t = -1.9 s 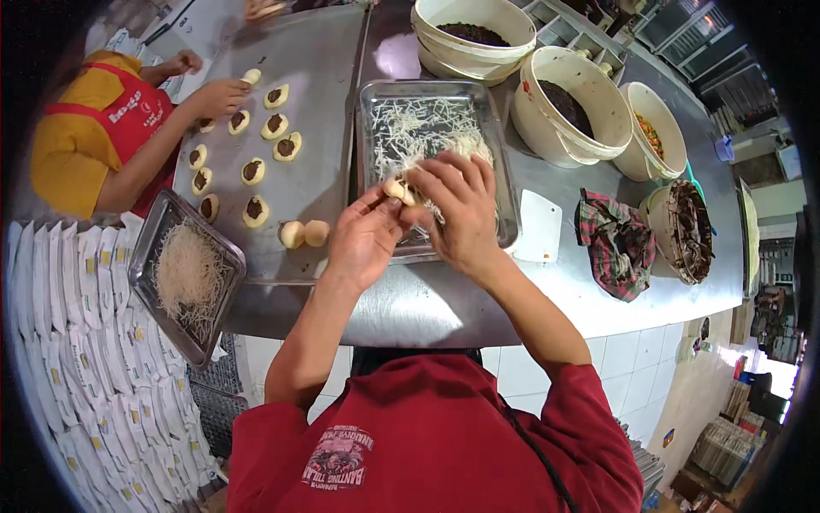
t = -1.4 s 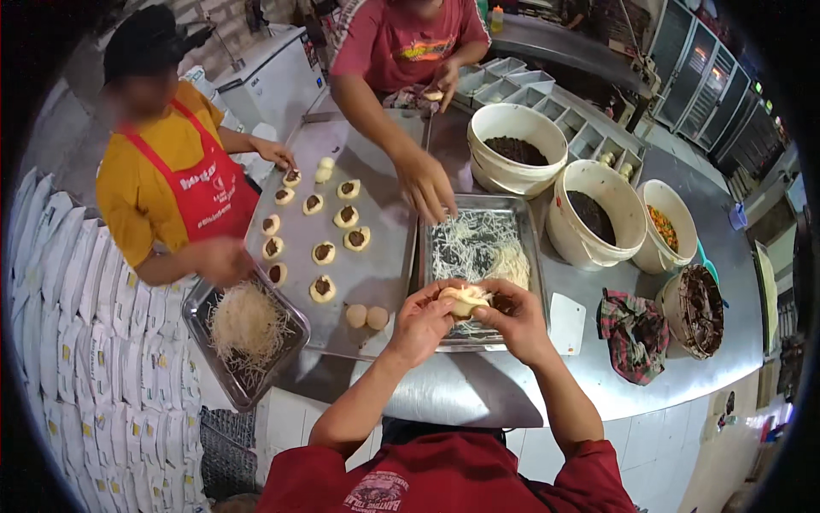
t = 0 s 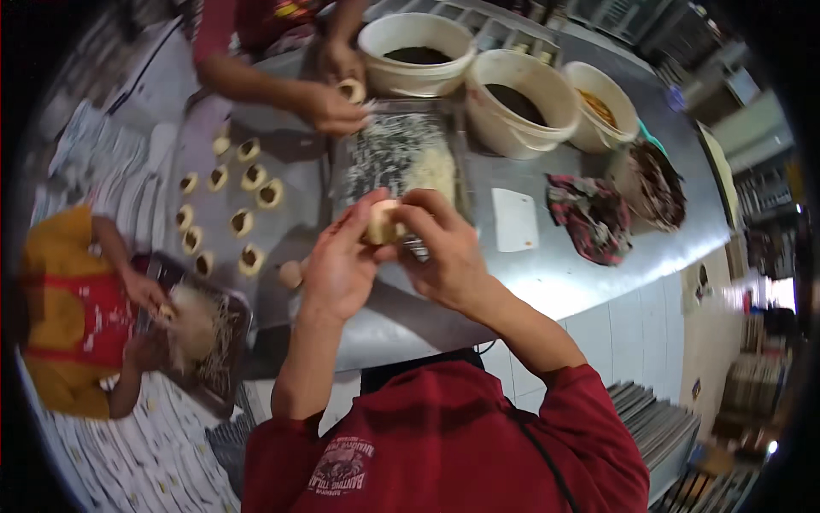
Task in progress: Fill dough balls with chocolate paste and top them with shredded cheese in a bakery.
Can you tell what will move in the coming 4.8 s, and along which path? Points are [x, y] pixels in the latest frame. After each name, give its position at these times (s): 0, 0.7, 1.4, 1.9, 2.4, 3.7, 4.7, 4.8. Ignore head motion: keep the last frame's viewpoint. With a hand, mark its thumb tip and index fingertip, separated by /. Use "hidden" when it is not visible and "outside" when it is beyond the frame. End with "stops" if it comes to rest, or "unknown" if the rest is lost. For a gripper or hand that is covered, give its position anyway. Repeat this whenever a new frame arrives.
filled dough ball: [383, 222] [315, 287] [246, 302] [279, 277] [272, 286] stops
chocolate-filled dough piece: [251, 259] [251, 259] [257, 261] [333, 200] [337, 264] [385, 214] [360, 254] [355, 245]
left hand: [353, 204]/[375, 191] [301, 289]/[321, 269] [245, 307]/[243, 289] [282, 281]/[275, 265] [305, 250]/[335, 246] [366, 221]/[373, 192] [337, 233]/[361, 226] [334, 231]/[357, 222]
right hand: [404, 233]/[399, 216] [351, 288]/[331, 277] [247, 249]/[251, 246] [367, 148]/[351, 172] [388, 206]/[390, 186] [400, 220]/[408, 174] [371, 261]/[374, 231] [359, 251]/[362, 223]

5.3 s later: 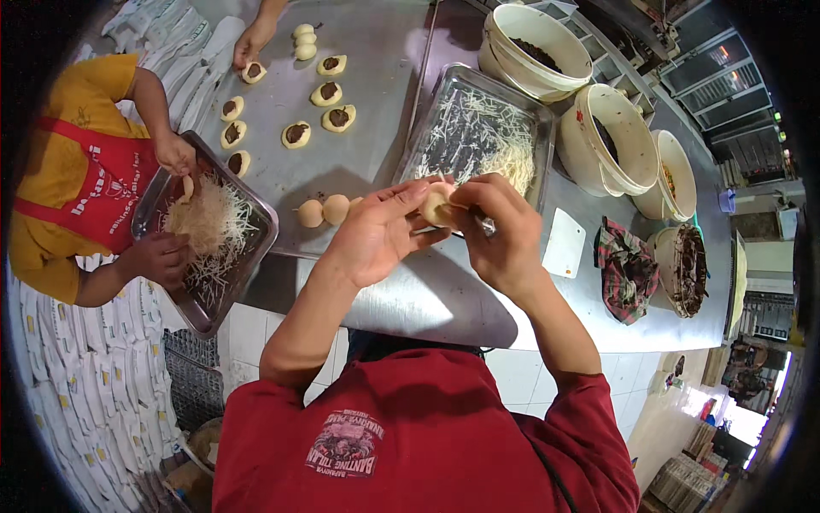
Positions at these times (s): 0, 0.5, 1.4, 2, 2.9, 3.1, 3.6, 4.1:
chocolate-filled dough piece: [439, 205] [404, 236] [287, 210] stops
chocolate-filled dough piece: [338, 118] [338, 118] [338, 118] [342, 118] [380, 201] [394, 208] [456, 169] [494, 176]
pinch of shredded cheese: hidden hidden hidden hidden hidden hidden [491, 146] [501, 188]
left hand: [419, 184]/[446, 175] [398, 208]/[427, 201] [239, 286]/[254, 284] [233, 295]/[251, 293] [352, 173]/[379, 177] [368, 181]/[393, 188] [433, 173]/[441, 162] [462, 181]/[474, 166]
right hand: [457, 218]/[457, 195] [439, 239]/[430, 223] [278, 197]/[288, 195] [356, 110]/[363, 104] [444, 142]/[450, 112] [474, 148]/[474, 124] [494, 147]/[493, 139] [486, 197]/[503, 162]

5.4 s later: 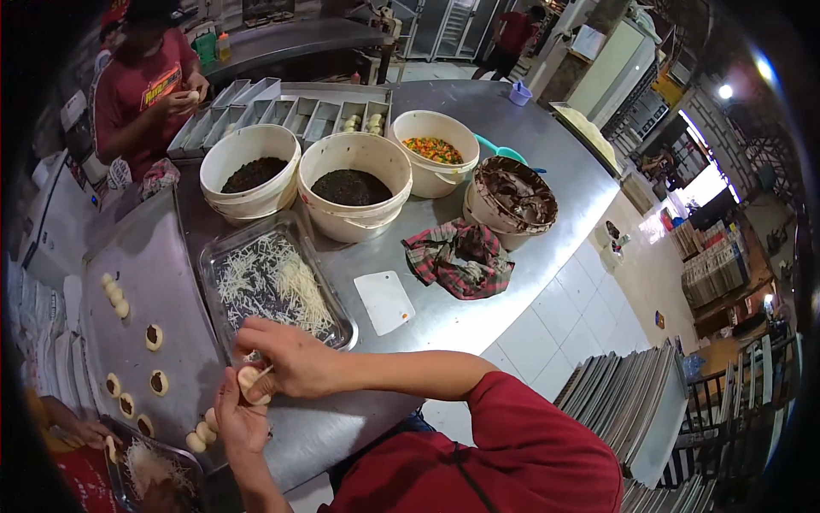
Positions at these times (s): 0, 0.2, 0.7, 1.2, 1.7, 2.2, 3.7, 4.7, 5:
chocolate-filled dough piece: [254, 385] [247, 383] [241, 389] [234, 394] [227, 400] [223, 417] [185, 453] stops
chocolate-filled dough piece: [159, 382] [159, 382] [159, 382] [159, 382] [159, 382] [159, 382] [164, 378] [223, 409] [246, 394]
left hand: [223, 375]/[231, 364] [224, 373]/[234, 360] [211, 374]/[223, 354] [208, 389]/[219, 366] [207, 400]/[222, 376] [236, 462]/[234, 436] outside [195, 417]/[211, 397] [218, 387]/[239, 376]
right hand: [254, 375]/[245, 356] [247, 383]/[237, 365] [247, 391]/[237, 376] [245, 409]/[223, 390] [252, 408]/[241, 393] [237, 404]/[229, 391] [173, 378]/[170, 376] [206, 378]/[208, 374] [281, 283]/[280, 280]

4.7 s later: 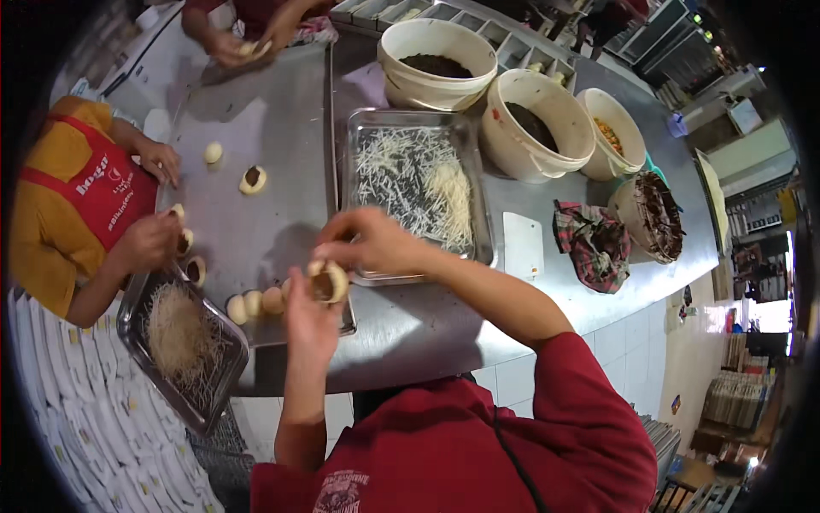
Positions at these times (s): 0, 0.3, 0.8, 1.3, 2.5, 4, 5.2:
chocolate-filled dough piece: [328, 282] [364, 276] [413, 213] [442, 223] [427, 265] [351, 285] [328, 224]
left hand: [283, 278]/[312, 263] [334, 256]/[361, 254] [403, 230]/[404, 202] [419, 229]/[429, 216] [392, 237]/[414, 236] [332, 276]/[350, 261] [234, 175]/[238, 175]
right hand: [328, 241]/[327, 237] [437, 181]/[435, 178] [435, 175]/[436, 167] [446, 239]/[451, 202] [439, 264]/[449, 243] [378, 283]/[373, 271] [452, 205]/[456, 198]

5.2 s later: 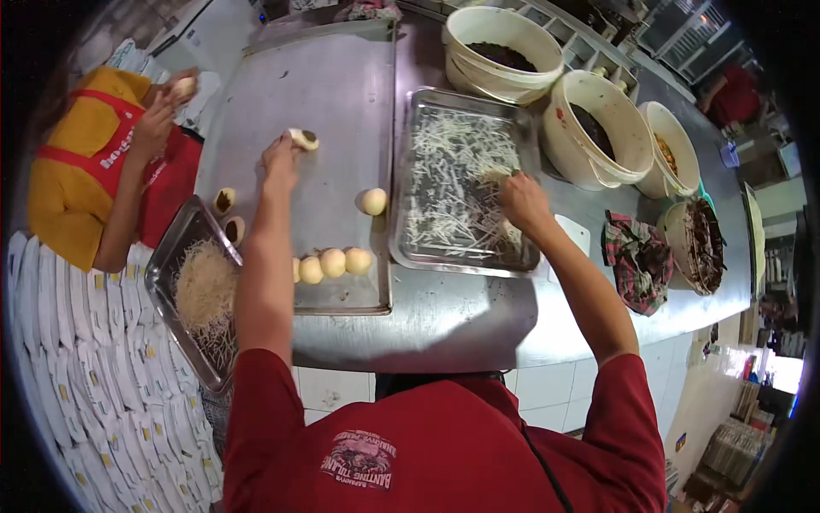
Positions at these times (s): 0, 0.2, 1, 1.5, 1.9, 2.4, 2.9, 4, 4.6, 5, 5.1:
chocolate-filled dough piece: [304, 139] [309, 128] [454, 180] [483, 174] [476, 172] [472, 198] [472, 209] [443, 226] [365, 193] [359, 201] [359, 201]
pinch of shredded cheese: [497, 178] [503, 181] [511, 159] [478, 167] [473, 165] hidden hidden hidden hidden hidden hidden
left hand: [287, 136]/[291, 136] [277, 132]/[297, 123] [434, 196]/[438, 176] [455, 184]/[466, 176] [448, 168]/[463, 160] [448, 178]/[473, 187] [442, 187]/[461, 187] [419, 213]/[440, 206] [364, 197]/[354, 175] [283, 204]/[275, 202] [271, 197]/[266, 196]
right hand: [506, 197]/[511, 191] [515, 190]/[518, 185] [526, 150]/[526, 148] [489, 197]/[494, 163] [486, 187]/[506, 140] [483, 195]/[477, 179] [468, 207]/[473, 190] [461, 237]/[465, 226] [470, 203]/[469, 175] [548, 203]/[547, 184] [546, 200]/[545, 181]

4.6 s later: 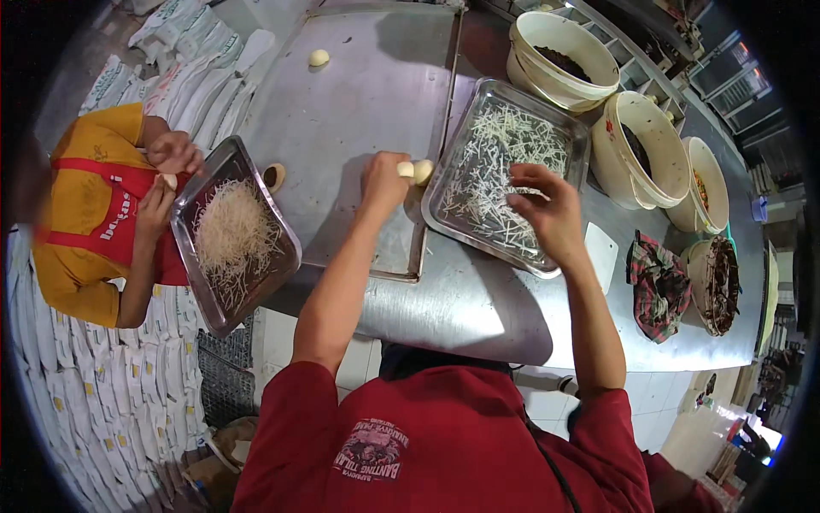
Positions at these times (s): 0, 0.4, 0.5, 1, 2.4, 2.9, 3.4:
chocolate-filled dough piece: [273, 177] [273, 177] [273, 177] hidden [526, 196] [523, 248] [519, 224]
left hand: [402, 175]/[394, 151] [318, 170]/[309, 167] [306, 161]/[300, 160] [281, 142]/[286, 145] [501, 180]/[514, 178] [487, 200]/[512, 204] [495, 177]/[517, 190]
right hand: [510, 199]/[514, 171] [584, 211]/[586, 192] [582, 208]/[584, 189] [561, 200]/[562, 181] [519, 203]/[531, 175] [535, 247]/[526, 219] [526, 220]/[519, 202]

